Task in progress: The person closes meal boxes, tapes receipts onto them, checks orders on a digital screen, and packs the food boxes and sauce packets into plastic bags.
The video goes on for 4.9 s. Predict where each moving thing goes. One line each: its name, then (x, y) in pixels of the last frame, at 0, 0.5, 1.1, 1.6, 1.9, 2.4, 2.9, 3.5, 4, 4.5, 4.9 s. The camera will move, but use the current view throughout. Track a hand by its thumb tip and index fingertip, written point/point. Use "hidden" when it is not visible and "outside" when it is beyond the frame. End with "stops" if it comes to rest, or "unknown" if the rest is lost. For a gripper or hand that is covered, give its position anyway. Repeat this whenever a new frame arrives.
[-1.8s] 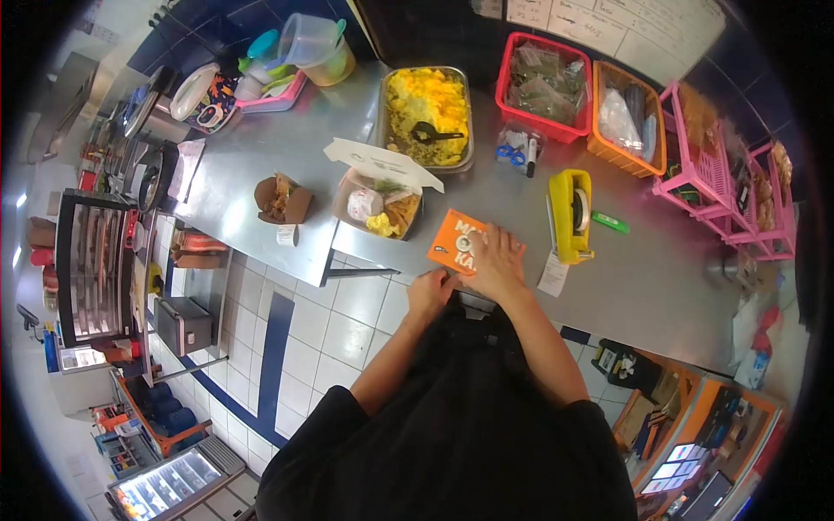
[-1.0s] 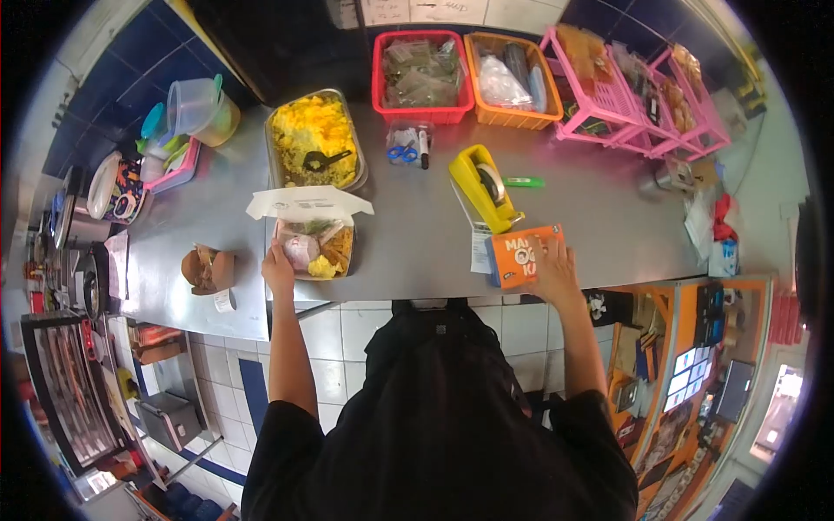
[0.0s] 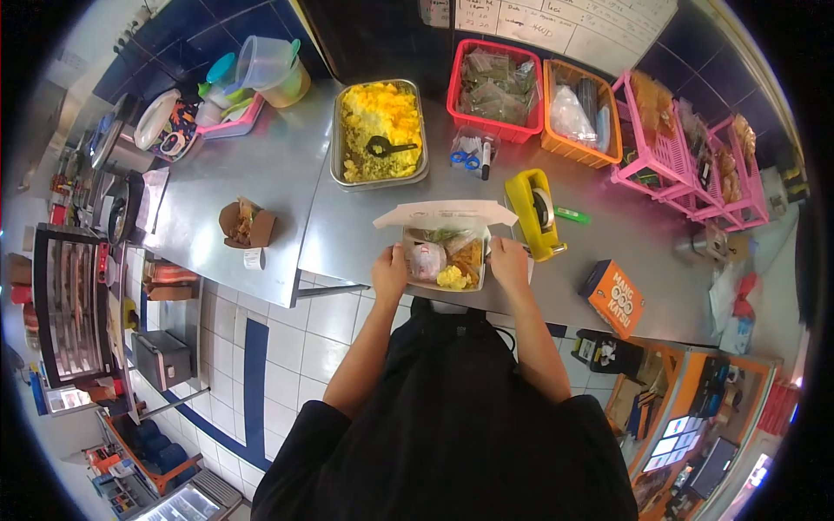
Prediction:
white paper receipt: (520, 271) (520, 271) (520, 271) (520, 271) (520, 271) (520, 271) (520, 271) (520, 271) (520, 271) (520, 271) (523, 294)
left hand: (397, 243)/(400, 252) (360, 240)/(346, 226) (401, 260)/(393, 241) (392, 247)/(401, 247) (406, 255)/(401, 232) (412, 288)/(441, 244) (561, 234)/(556, 241) (545, 262)/(539, 266) (441, 287)/(438, 304) (415, 267)/(401, 261) (529, 244)/(523, 239)
right hand: (491, 237)/(493, 250) (502, 245)/(518, 234) (473, 278)/(479, 247) (477, 265)/(478, 249) (476, 259)/(483, 239) (453, 291)/(442, 254) (457, 297)/(460, 258) (461, 298)/(463, 263) (459, 297)/(461, 261) (510, 276)/(526, 266) (535, 290)/(548, 273)

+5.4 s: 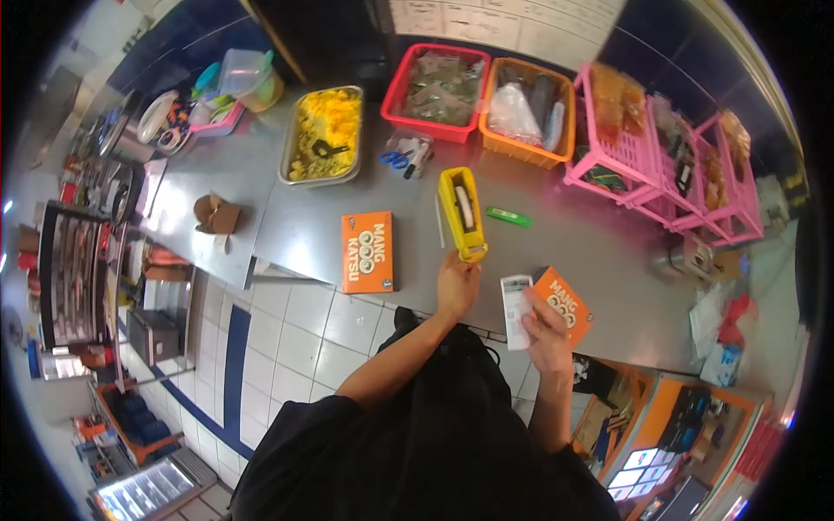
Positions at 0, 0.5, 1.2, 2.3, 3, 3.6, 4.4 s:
orange Mang Katsu meal box: (367, 253) (367, 253) (370, 253) (369, 254) (368, 252) (364, 253) (573, 309)
white paper receipt: (517, 311) (373, 239) (379, 237) (376, 237) (381, 238) (370, 242) (581, 288)
left hand: (480, 265)/(475, 267) (363, 312)/(365, 313) (355, 230)/(337, 209) (475, 231)/(475, 238) (434, 262)/(430, 252) (343, 255)/(352, 261) (318, 270)/(330, 271)
right hand: (524, 318)/(523, 292) (374, 242)/(376, 215) (375, 250)/(388, 216) (389, 253)/(385, 242) (390, 251)/(382, 241) (374, 268)/(390, 242) (599, 311)/(608, 287)

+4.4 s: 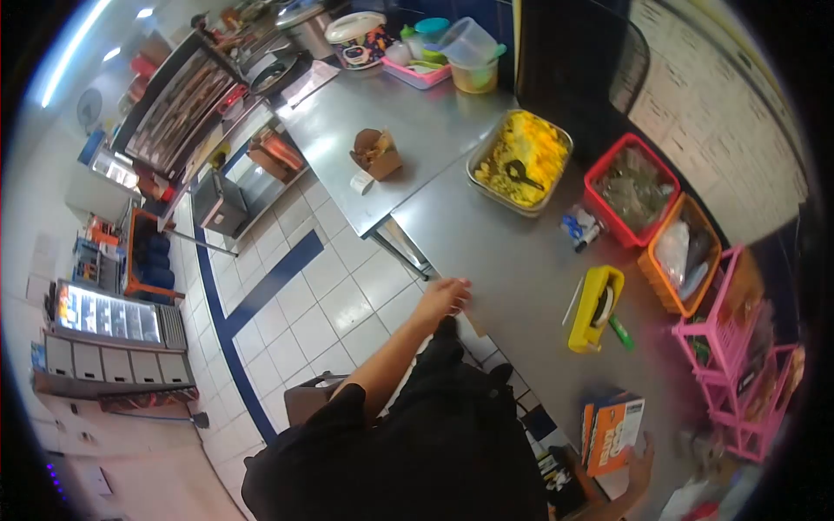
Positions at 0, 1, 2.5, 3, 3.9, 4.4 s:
small brown kraft food box: (375, 154) (379, 156) (528, 262) stops
small white paper receipt: (361, 182) (368, 189) (491, 275) (486, 282) stops
thin silver pen: (573, 300) hidden (454, 274) (457, 294) (463, 289) (464, 285)
left hand: (462, 278)/(468, 284) (371, 191)/(365, 182) (464, 278)/(464, 272) (466, 295)/(463, 292) (469, 292)/(468, 289) (470, 288)/(469, 284)
right hand: (631, 448)/(648, 433) (392, 169)/(393, 169) (471, 310)/(477, 306) (474, 327)/(482, 302) stops

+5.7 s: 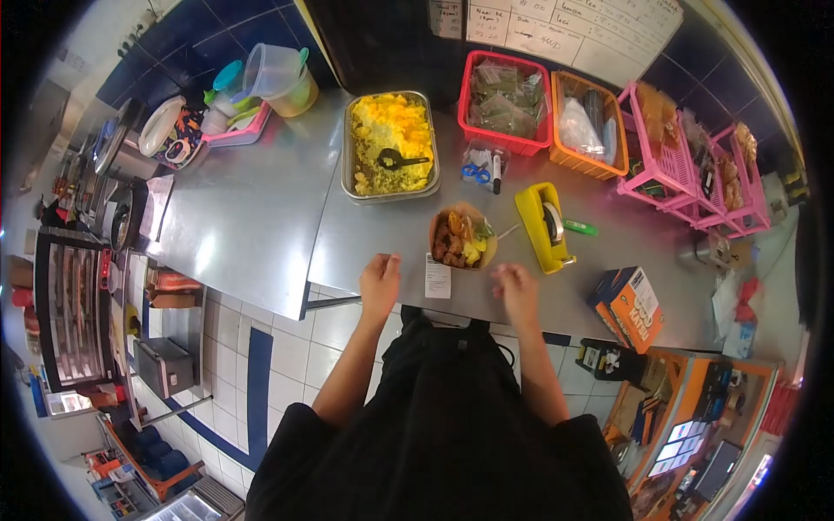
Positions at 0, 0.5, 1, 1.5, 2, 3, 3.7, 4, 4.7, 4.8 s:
small brown kraft food box: (463, 237) (458, 239) (454, 237) (458, 242) (455, 249) (459, 251) stops
left hand: (399, 252)/(399, 259) (435, 219)/(436, 220) (429, 220)/(435, 222) (457, 238)/(444, 221) (437, 259)/(427, 245) (452, 248)/(453, 242) (453, 245)/(453, 240) (456, 246)/(454, 242) (451, 255)/(456, 244) (451, 254)/(454, 243)
right hand: (494, 272)/(494, 267) (482, 231)/(491, 223) (463, 239)/(467, 234) (469, 249)/(471, 215) (459, 271)/(462, 256) (462, 256)/(463, 252) (460, 254)/(464, 251) (460, 256)/(469, 248) (470, 281)/(473, 249) (471, 281)/(475, 250)

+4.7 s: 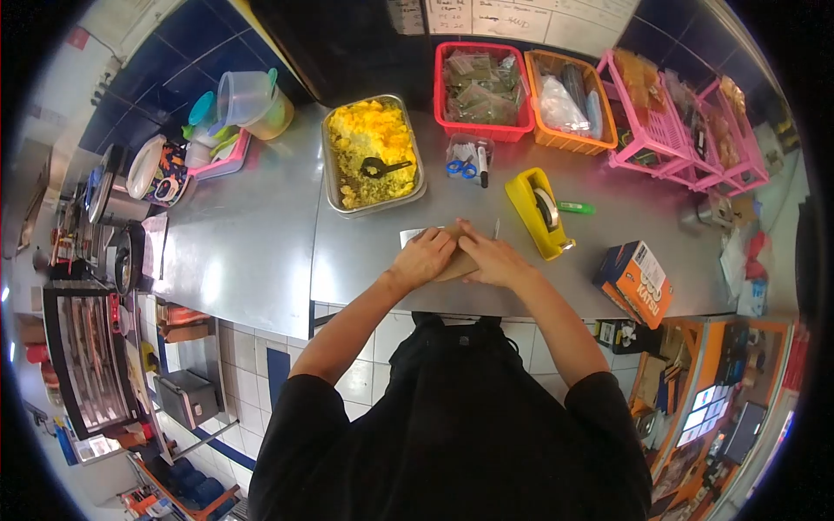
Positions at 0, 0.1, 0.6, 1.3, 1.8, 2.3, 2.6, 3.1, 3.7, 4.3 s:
small brown kraft food box: (456, 255) (457, 254) (453, 249) (549, 303) (559, 303) (535, 281) (527, 279) (528, 279) (527, 281) (533, 307)
small white paper receipt: (409, 237) (409, 237) (419, 240) (540, 297) (575, 301) (556, 281) (543, 279) (541, 281) (542, 284) (543, 306)
left hand: (446, 257)/(450, 245) (447, 256)/(448, 244) (418, 227)/(415, 218) (534, 288)/(532, 282) (587, 252)/(577, 232) (542, 249)/(525, 231) (535, 231)/(532, 239) (539, 312)/(529, 316) (510, 262)/(502, 259) (541, 253)/(539, 261)
right hand: (469, 281)/(468, 248) (471, 280)/(470, 248) (463, 277)/(463, 232) (539, 326)/(565, 284) (574, 333)/(574, 299) (563, 312)/(555, 278) (552, 310)/(545, 275) (551, 309)/(554, 258) (545, 310)/(549, 254) (549, 335)/(550, 277)

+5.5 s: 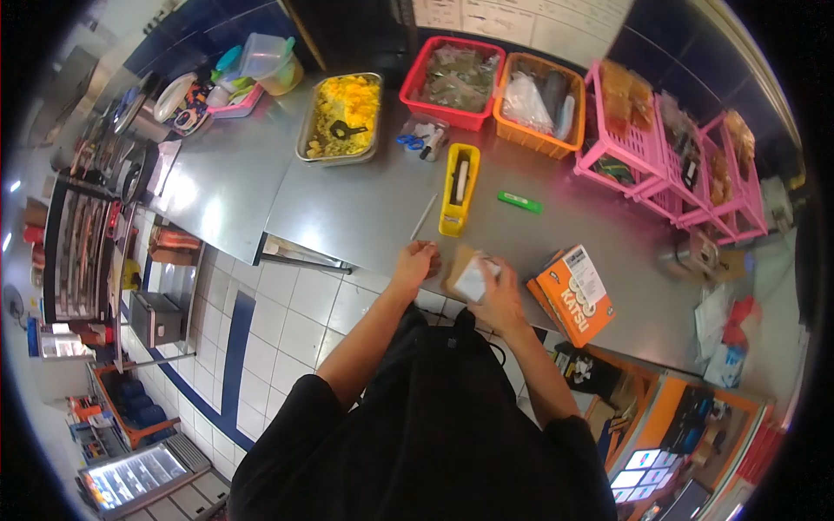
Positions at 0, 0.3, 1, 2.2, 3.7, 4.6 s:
small brown kraft food box: (470, 275) (496, 244) (502, 238) stops
small white paper receipt: (474, 277) (498, 248) (508, 235) stops
metal tray of scrambled eggs: (341, 117) (341, 117) (351, 88) (363, 82) stops
clear plastic bag: hidden hidden hidden hidden (769, 329) (582, 281)
left hand: (434, 244)/(437, 249) (402, 233)/(402, 233) (294, 125)/(322, 114) (387, 234)/(376, 230) (507, 375)/(495, 366) (540, 368)/(531, 366)
right hand: (471, 302)/(478, 259) (479, 266)/(514, 229) (430, 258)/(472, 239) (648, 372)/(644, 370) (789, 340)/(789, 340) (705, 327)/(704, 325)

